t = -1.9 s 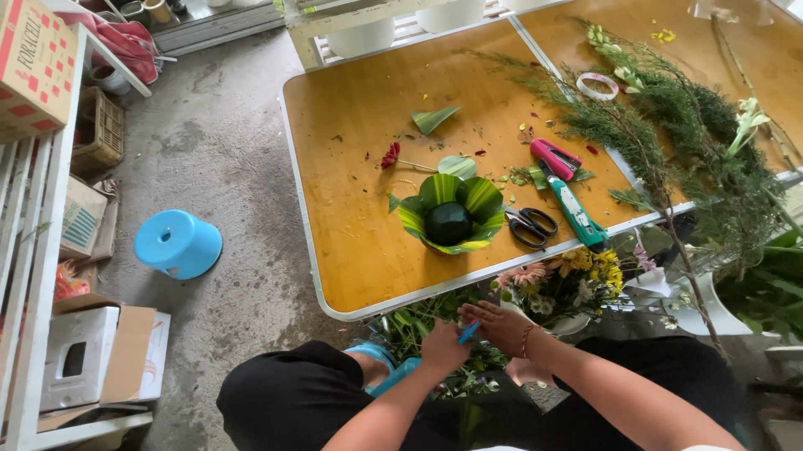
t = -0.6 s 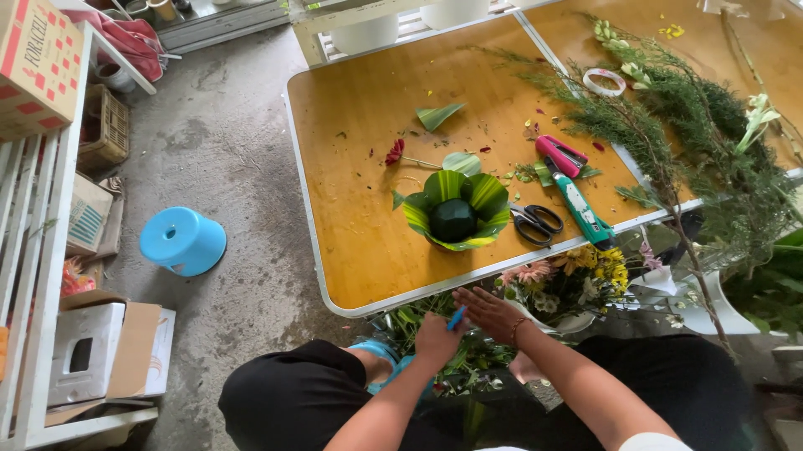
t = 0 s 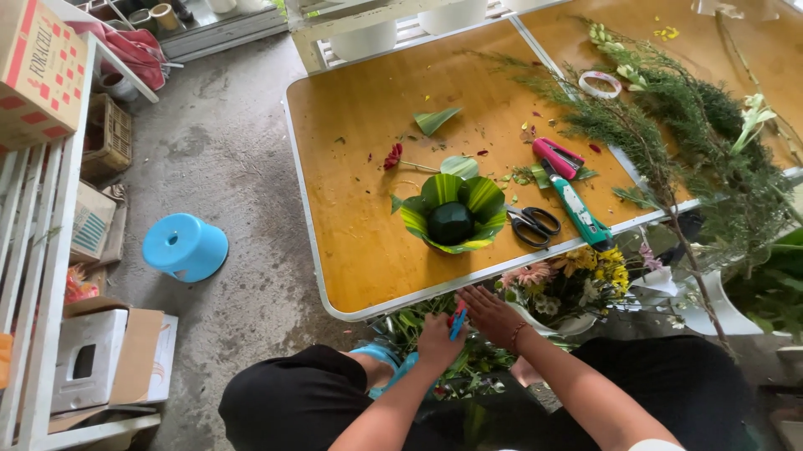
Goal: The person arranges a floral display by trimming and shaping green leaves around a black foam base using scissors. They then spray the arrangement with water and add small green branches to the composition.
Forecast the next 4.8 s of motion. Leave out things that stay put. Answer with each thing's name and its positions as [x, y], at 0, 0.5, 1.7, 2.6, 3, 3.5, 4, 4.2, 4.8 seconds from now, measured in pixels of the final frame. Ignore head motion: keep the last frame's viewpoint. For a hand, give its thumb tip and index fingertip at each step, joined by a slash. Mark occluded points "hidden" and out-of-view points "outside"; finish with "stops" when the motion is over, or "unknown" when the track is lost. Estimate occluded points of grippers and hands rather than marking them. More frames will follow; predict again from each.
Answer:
blue spray bottle with red nozzle: [406, 371] [405, 370] [406, 367] [443, 367] [443, 367] [465, 323] [480, 335] [484, 349] [469, 356]
left hand: [466, 326]/[451, 332] [462, 328]/[450, 335] [469, 341]/[456, 347] [455, 320]/[447, 311] [456, 319]/[438, 301] [492, 332]/[459, 293] [462, 323]/[463, 306] [436, 287]/[441, 294] [425, 287]/[428, 304]
right hand: [471, 318]/[457, 300] [472, 317]/[457, 295] [482, 277]/[484, 290] [473, 333]/[484, 331] [471, 336]/[465, 311] [425, 365]/[429, 339] [470, 319]/[470, 296] [458, 356]/[463, 325] [442, 365]/[449, 351]

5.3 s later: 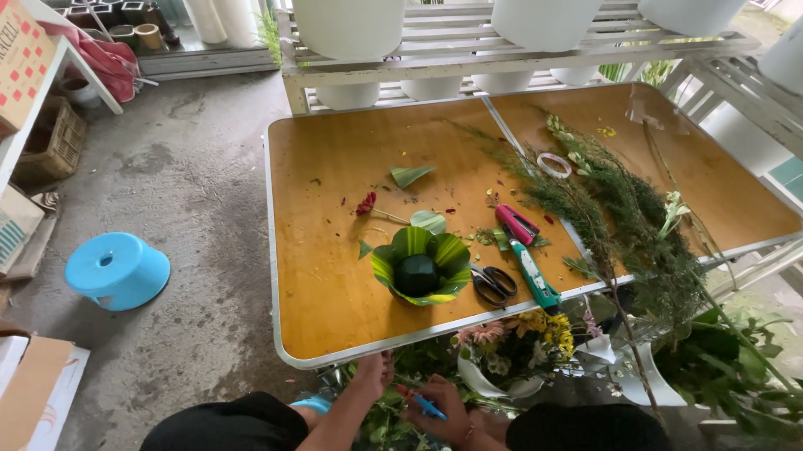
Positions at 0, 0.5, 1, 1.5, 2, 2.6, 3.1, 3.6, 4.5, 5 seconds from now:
left hand: [383, 337]/[383, 357] [397, 341]/[400, 358] [393, 338]/[395, 355] [394, 340]/[393, 356] [394, 335]/[383, 330] [396, 341]/[392, 360] [376, 337]/[383, 342] [390, 334]/[399, 338] [405, 351]/[406, 375] [411, 356]/[417, 376]
right hand: [397, 413]/[409, 409] [400, 405]/[414, 411] [398, 411]/[408, 412] [399, 407]/[420, 417] [398, 407]/[409, 410] [409, 393]/[413, 394] [394, 413]/[399, 408] [400, 406]/[414, 407] [397, 407]/[417, 414] [397, 408]/[399, 406]

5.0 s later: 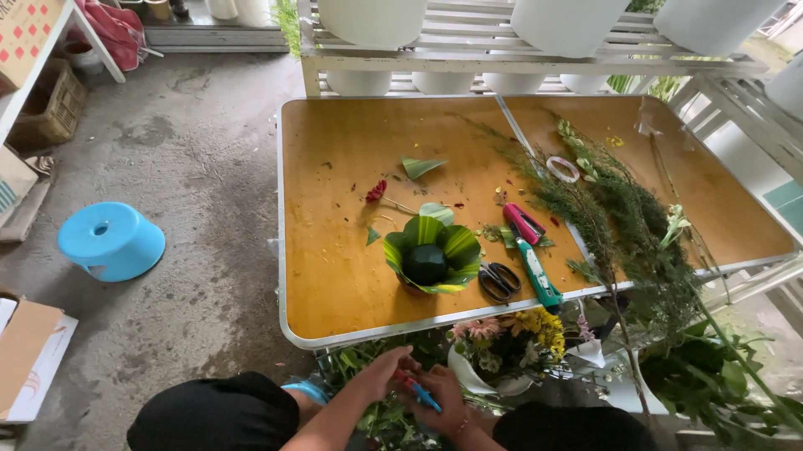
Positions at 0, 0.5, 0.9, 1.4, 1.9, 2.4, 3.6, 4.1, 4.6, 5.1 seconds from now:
blue spray bottle with red nozzle: [427, 400] [427, 408] [425, 416] [424, 412] [423, 415] [419, 412] [419, 409] [430, 397] [432, 394] [464, 420]
left hand: [413, 345]/[418, 365] [426, 345]/[433, 374] [427, 338]/[438, 359] [414, 329]/[430, 342] [391, 322]/[387, 335] [383, 320]/[378, 329] [392, 326]/[394, 346] [409, 334]/[405, 359] [406, 329]/[398, 350] [402, 375]/[418, 345]
right hand: [400, 393]/[401, 391] [402, 406]/[406, 373] [401, 394]/[405, 379] [394, 391]/[399, 384] [393, 398]/[406, 400] [389, 402]/[405, 409] [391, 397]/[401, 402] [407, 388]/[424, 395] [410, 383]/[427, 396] [474, 393]/[469, 388]

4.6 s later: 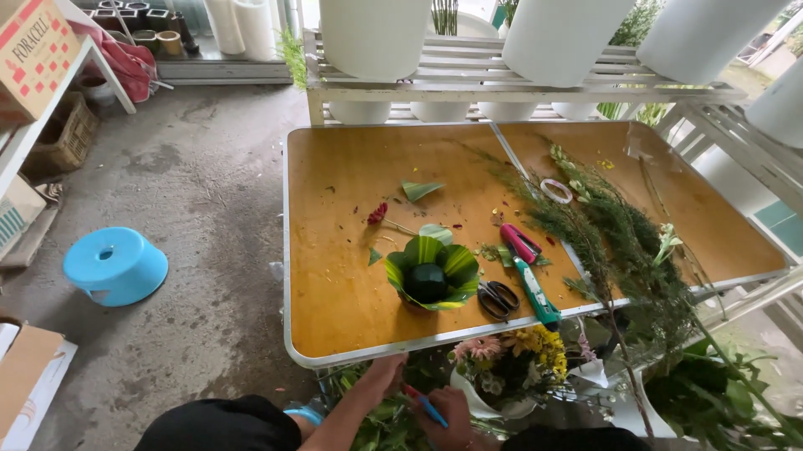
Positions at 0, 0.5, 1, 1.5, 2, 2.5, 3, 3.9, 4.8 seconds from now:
blue spray bottle with red nozzle: [433, 413] [465, 437] [569, 253] [476, 165] [470, 178] stops
green utility knife: [536, 292] [536, 292] [536, 292] [536, 292] [525, 265] [540, 270] [573, 377] [732, 335] [709, 290]
small green conifer sprig: hidden hidden hidden hidden hidden hidden hidden [675, 264] [646, 218]
left hand: [406, 347]/[398, 367] [403, 394]/[418, 363] [407, 407]/[427, 360] [419, 400]/[421, 385] [429, 395]/[439, 373] [439, 401]/[454, 387] [422, 405]/[424, 392] [417, 421]/[423, 403] [428, 428]/[428, 406]
right hand: [410, 401]/[427, 414] [473, 406]/[468, 401] [630, 154]/[657, 158] [467, 115]/[483, 100] [516, 272]/[537, 278] [537, 288]/[546, 275] [551, 373]/[550, 380] [681, 326]/[683, 328] [679, 267]/[683, 278]

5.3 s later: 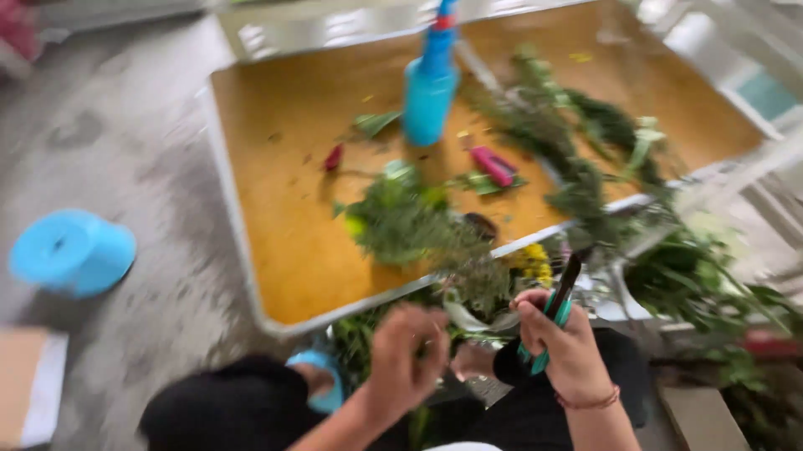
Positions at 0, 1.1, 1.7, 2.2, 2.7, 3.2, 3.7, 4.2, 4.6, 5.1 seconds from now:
green utility knife: [555, 316] [430, 275] [395, 293] [401, 290] [384, 293] [353, 295] hidden hidden hidden hidden
small green conifer sprig: [429, 232] [310, 247] [320, 251] [326, 246] [295, 249] [262, 253] [261, 255] [256, 257] [258, 256] [271, 253]
left hand: [440, 340]/[433, 334] [298, 260]/[282, 252] [289, 253]/[286, 247] [254, 249]/[239, 250] [265, 248]/[244, 237] [249, 257]/[245, 251] [245, 259]/[240, 255] [250, 260]/[242, 263] [249, 261]/[238, 259] [261, 264]/[235, 258]
right hand: [526, 303]/[517, 305] [421, 270]/[427, 259] [384, 284]/[394, 271] [399, 271]/[398, 269] [378, 270]/[377, 267] [347, 297]/[358, 285] [293, 279]/[285, 298] [288, 295]/[290, 307] [293, 284]/[296, 305] [298, 288]/[303, 288]

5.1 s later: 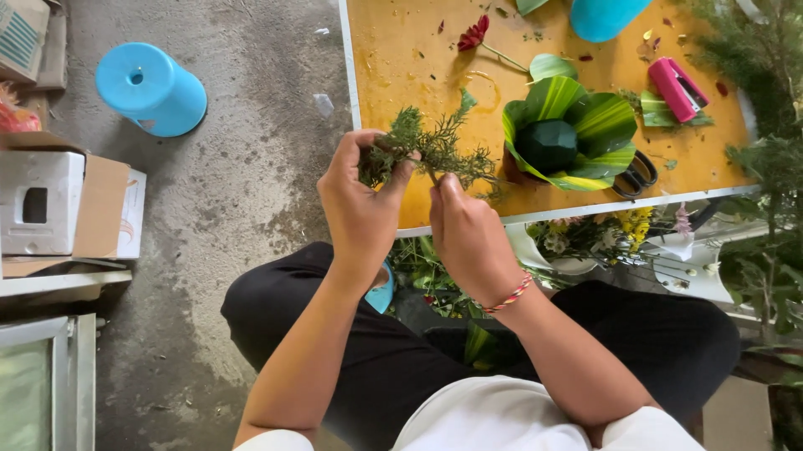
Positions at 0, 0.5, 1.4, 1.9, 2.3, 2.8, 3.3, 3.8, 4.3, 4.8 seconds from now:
small green conifer sprig: [430, 148] [429, 144] [423, 140] [416, 134] [416, 125] [329, 109] [364, 139] [403, 147] [414, 159] [405, 153]
left hand: [413, 159]/[388, 144] [416, 172]/[411, 146] [409, 150]/[380, 133] [398, 177]/[406, 155] [411, 165]/[400, 167] [305, 107]/[257, 95] [355, 133]/[318, 98] [386, 133]/[352, 131] [390, 140]/[379, 143] [400, 149]/[362, 133]
right hand: [438, 196]/[438, 196] [424, 198]/[428, 198] [428, 182]/[439, 196] [423, 188]/[422, 195] [422, 181]/[422, 194] [468, 163]/[476, 139] [392, 194]/[396, 179] [438, 185]/[435, 183] [445, 181]/[446, 183] [448, 182]/[454, 166]

